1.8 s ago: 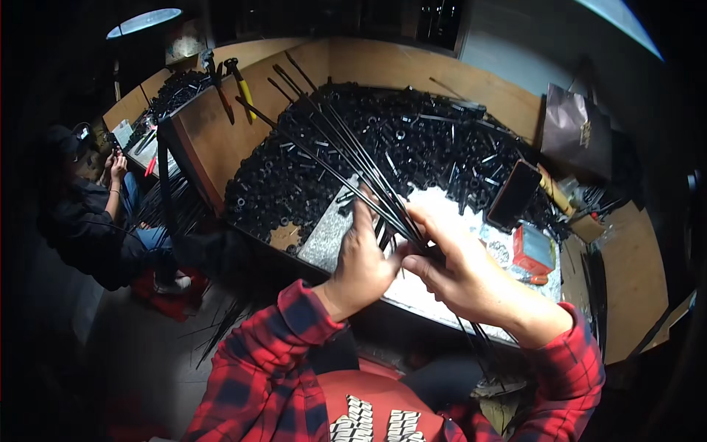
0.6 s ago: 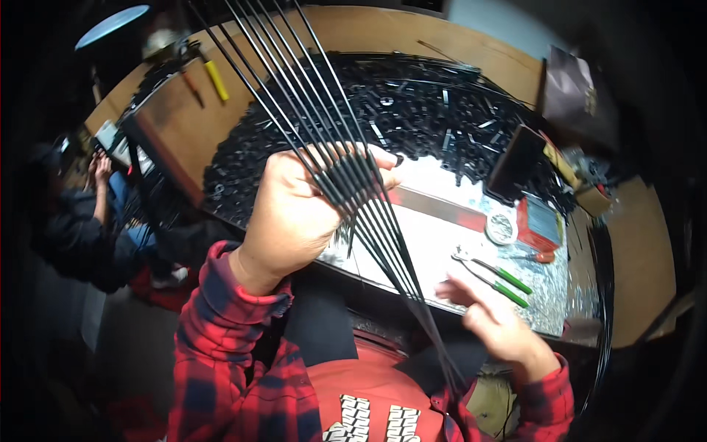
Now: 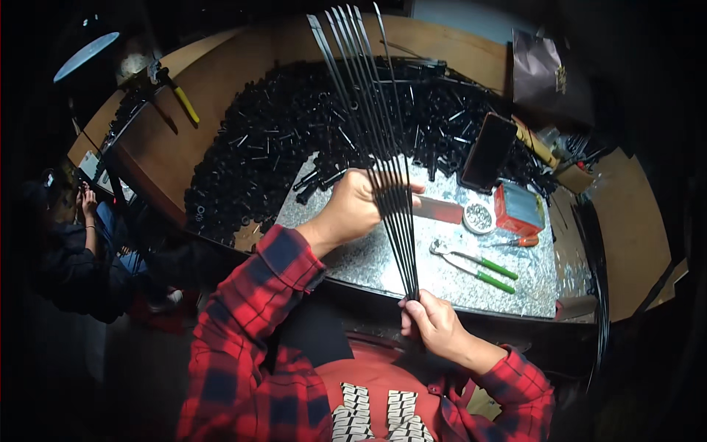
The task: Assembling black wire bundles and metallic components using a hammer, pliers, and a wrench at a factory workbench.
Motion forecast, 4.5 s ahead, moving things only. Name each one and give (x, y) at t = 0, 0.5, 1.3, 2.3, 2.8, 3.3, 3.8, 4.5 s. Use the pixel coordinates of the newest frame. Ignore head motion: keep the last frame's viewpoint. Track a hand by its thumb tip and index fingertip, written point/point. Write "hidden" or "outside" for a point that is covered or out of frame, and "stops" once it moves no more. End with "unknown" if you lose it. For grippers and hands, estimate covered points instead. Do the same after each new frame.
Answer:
bundle of black umbrella ribs: (393, 203) (384, 278) (386, 285) (391, 288) (388, 271) (384, 266) (386, 261) (385, 254)
left hand: (413, 202)/(421, 188) (386, 321)/(403, 273) (389, 310)/(403, 264) (396, 316)/(414, 265) (395, 311)/(402, 255) (388, 311)/(404, 260) (387, 303)/(398, 253) (387, 304)/(399, 255)
right hand: (410, 305)/(403, 308) (384, 317)/(383, 314) (427, 243)/(428, 232) (415, 200)/(427, 179) (455, 217)/(464, 194) (535, 205)/(536, 196) (535, 210)/(527, 206) (534, 213)/(533, 215)

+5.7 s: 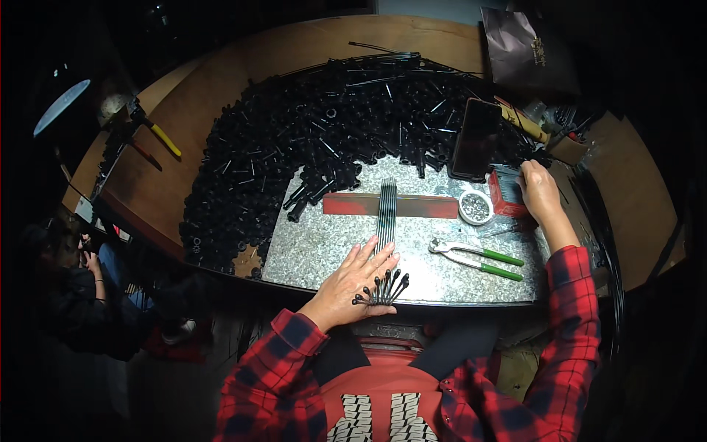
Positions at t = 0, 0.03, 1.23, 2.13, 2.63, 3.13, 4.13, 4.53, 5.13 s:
thin metal tie wire: hidden hidden hidden hidden hidden hidden (526, 175) (440, 174) (409, 183)
right hand: (523, 178)/(526, 177) (517, 177)/(519, 176) (427, 192)/(414, 183) (426, 193)/(413, 184) (425, 181)/(423, 182) (417, 185)/(414, 184) (535, 197)/(536, 194) (459, 183)/(447, 177) (434, 191)/(424, 184)

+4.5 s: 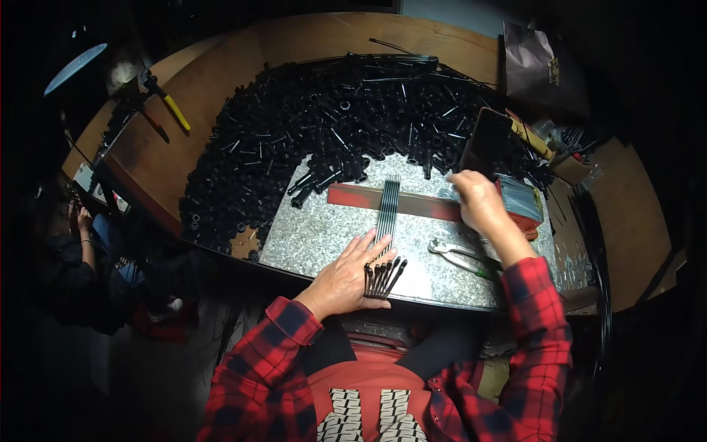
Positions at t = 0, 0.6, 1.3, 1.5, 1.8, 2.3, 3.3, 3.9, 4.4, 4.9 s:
thin metal tie wire: (445, 177) (414, 182) (414, 183) (414, 182) (413, 182) (411, 183) (404, 182) stops
right hand: (463, 187)/(452, 180) (437, 192)/(428, 185) (437, 192)/(429, 186) (437, 191)/(429, 186) (435, 189)/(427, 186) (436, 189)/(427, 185) (423, 181)/(417, 177) stops

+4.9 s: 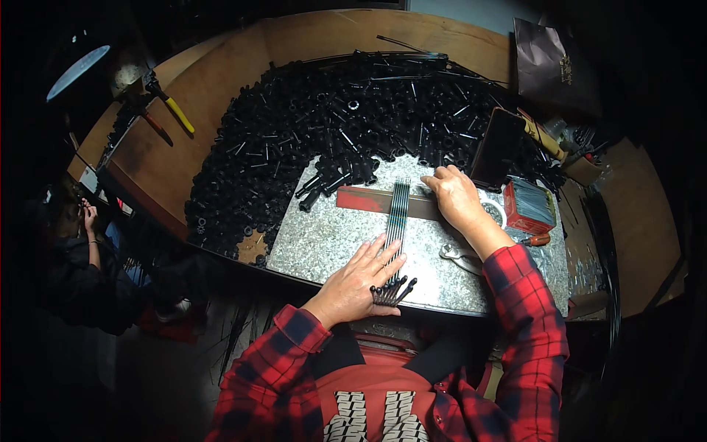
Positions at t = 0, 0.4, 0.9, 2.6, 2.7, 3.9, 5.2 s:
bundle of black umbrella ribs: (394, 252) (394, 252) (392, 259) (386, 283) (387, 283) (387, 305) (371, 287)
thin metal tie wire: hidden hidden (533, 183) (454, 283) (453, 282) (425, 299) hidden
right hand: (438, 186)/(427, 178) (436, 185)/(418, 173) (541, 199)/(539, 195) (494, 286)/(477, 273) (493, 291)/(474, 277) (434, 310)/(429, 299) (427, 271)/(393, 273)

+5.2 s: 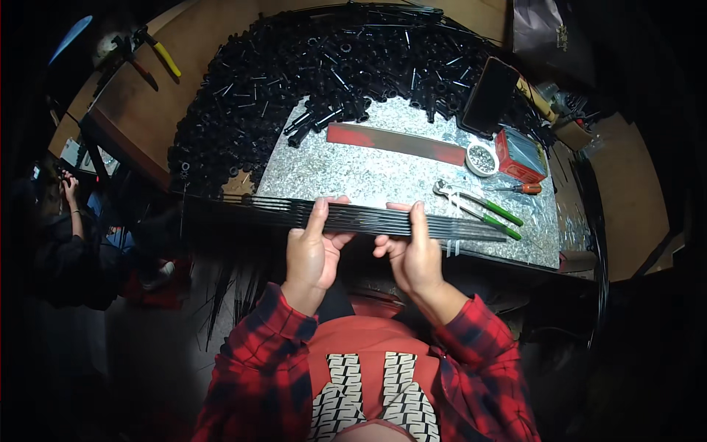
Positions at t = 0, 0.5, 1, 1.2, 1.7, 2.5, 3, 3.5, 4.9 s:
bundle of black umbrella ribs: (365, 220) (463, 209) (420, 239) (418, 251) (396, 267) (398, 270) (394, 271) (398, 274) (384, 277)
black plastic umbrella runner: hidden hidden hidden hidden hidden hidden hidden (261, 100) (387, 190)
left hand: (317, 201)/(332, 199) (355, 225)/(367, 220) (448, 216)/(448, 139) (451, 220)/(467, 188) (389, 227)/(355, 156) (391, 196)/(398, 190) (266, 115)/(267, 106) (264, 107)/(263, 100) (380, 187)/(394, 169)
right hand: (423, 203)/(386, 206) (429, 214)/(432, 229) (385, 265)/(378, 250) (405, 276)/(386, 242) (391, 220)/(388, 228) (394, 223)/(386, 223) (401, 217)/(396, 234) (401, 224)/(394, 237) (390, 221)/(382, 230)

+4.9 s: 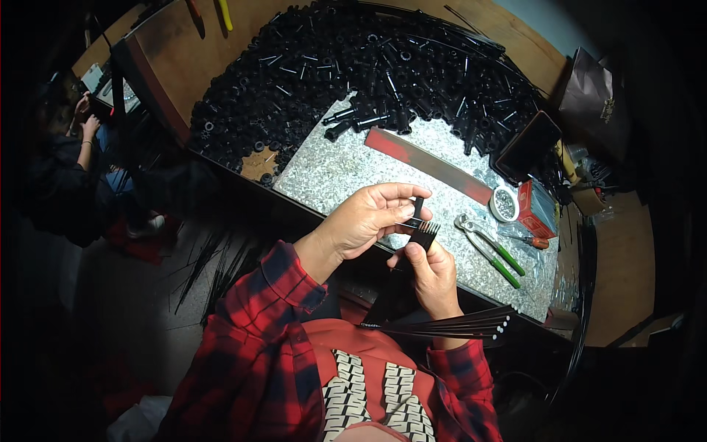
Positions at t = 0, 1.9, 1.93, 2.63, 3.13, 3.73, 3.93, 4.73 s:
black plastic umbrella runner: (416, 213) (405, 223) (404, 222) (396, 222) (398, 224) stops
left hand: (411, 208)/(427, 193) (401, 237)/(408, 224) (401, 236)/(408, 225) (387, 219)/(403, 218) (387, 220)/(408, 224) stops
right hand: (410, 243)/(398, 249) (398, 251)/(391, 253) stops

